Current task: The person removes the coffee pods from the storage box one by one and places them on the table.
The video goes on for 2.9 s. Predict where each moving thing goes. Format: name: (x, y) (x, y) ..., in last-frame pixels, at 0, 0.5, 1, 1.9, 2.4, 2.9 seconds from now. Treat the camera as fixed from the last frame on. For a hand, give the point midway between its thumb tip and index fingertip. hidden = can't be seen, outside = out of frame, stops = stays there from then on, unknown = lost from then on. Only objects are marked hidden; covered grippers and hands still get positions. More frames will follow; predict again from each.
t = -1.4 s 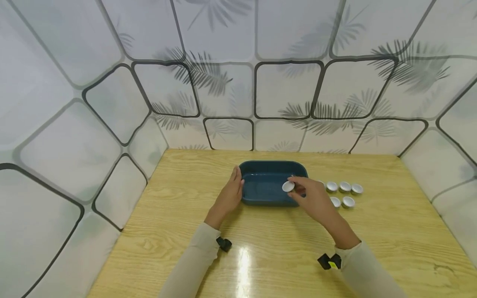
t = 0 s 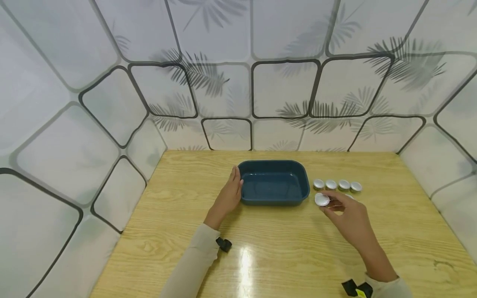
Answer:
small white coffee pod: (322, 199) (334, 201) (344, 202) (354, 201) (363, 200) (361, 202)
right hand: (320, 201) (333, 202) (342, 203) (353, 203) (361, 202) (362, 203)

